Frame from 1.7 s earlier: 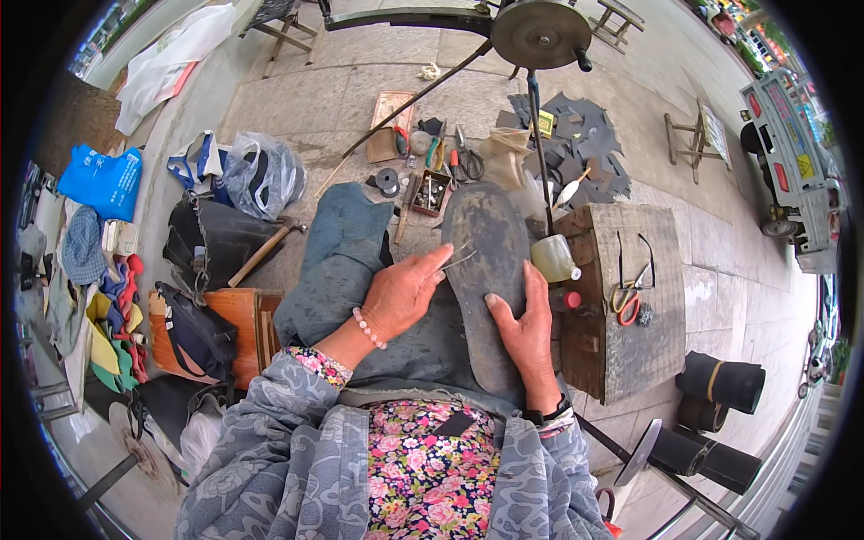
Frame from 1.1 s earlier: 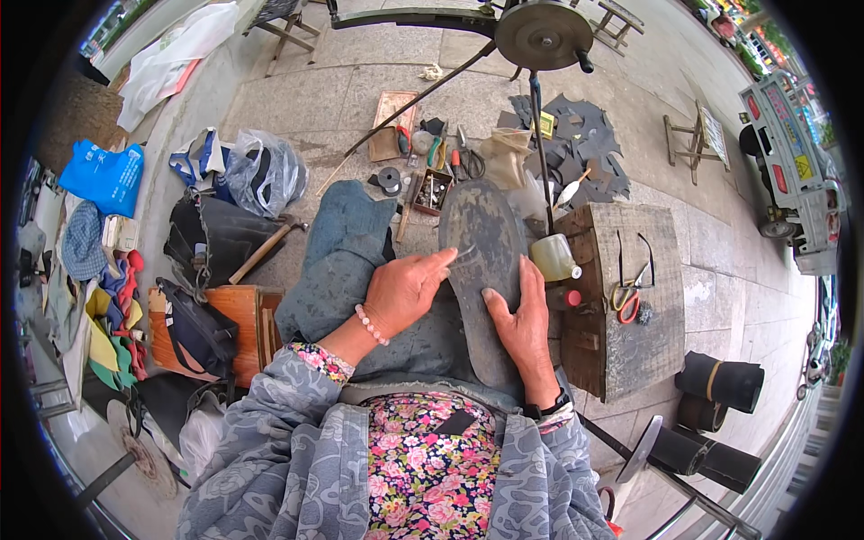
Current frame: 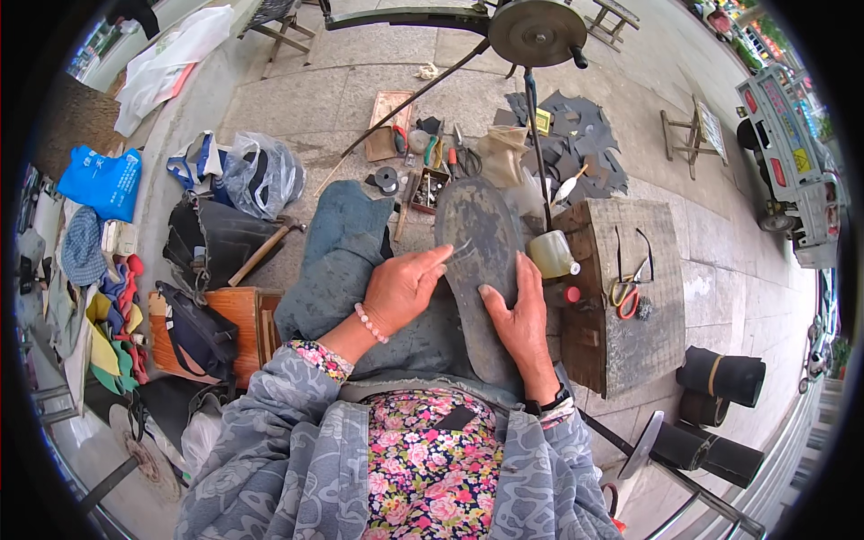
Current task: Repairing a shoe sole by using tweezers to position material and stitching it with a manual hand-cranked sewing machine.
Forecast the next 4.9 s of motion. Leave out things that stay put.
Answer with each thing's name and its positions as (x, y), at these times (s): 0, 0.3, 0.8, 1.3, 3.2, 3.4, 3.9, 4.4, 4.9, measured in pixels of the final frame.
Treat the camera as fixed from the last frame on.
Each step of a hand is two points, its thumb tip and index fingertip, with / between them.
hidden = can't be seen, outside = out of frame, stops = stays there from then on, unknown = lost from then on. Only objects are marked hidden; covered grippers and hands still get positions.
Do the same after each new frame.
worn dark shoe sole: (482, 273) (483, 275) (474, 274) (471, 275) (472, 273) (474, 270) (491, 268) (540, 293) (574, 299)
curved metal tweezers: (452, 255) (457, 261) (459, 256) (464, 246) (450, 264) (454, 263) (436, 250) (412, 330) (441, 326)
left hand: (444, 273)/(453, 252) (443, 276)/(454, 254) (451, 277)/(461, 255) (454, 267)/(463, 246) (442, 274)/(446, 255) (442, 278)/(447, 259) (426, 271)/(426, 251) (408, 344)/(410, 343) (431, 343)/(430, 332)
right hand: (487, 293)/(523, 255) (465, 311)/(521, 256) (457, 312)/(515, 255) (457, 311)/(513, 255) (451, 320)/(510, 260) (447, 325)/(497, 264) (460, 324)/(508, 260) (500, 342)/(563, 291) (536, 351)/(587, 298)

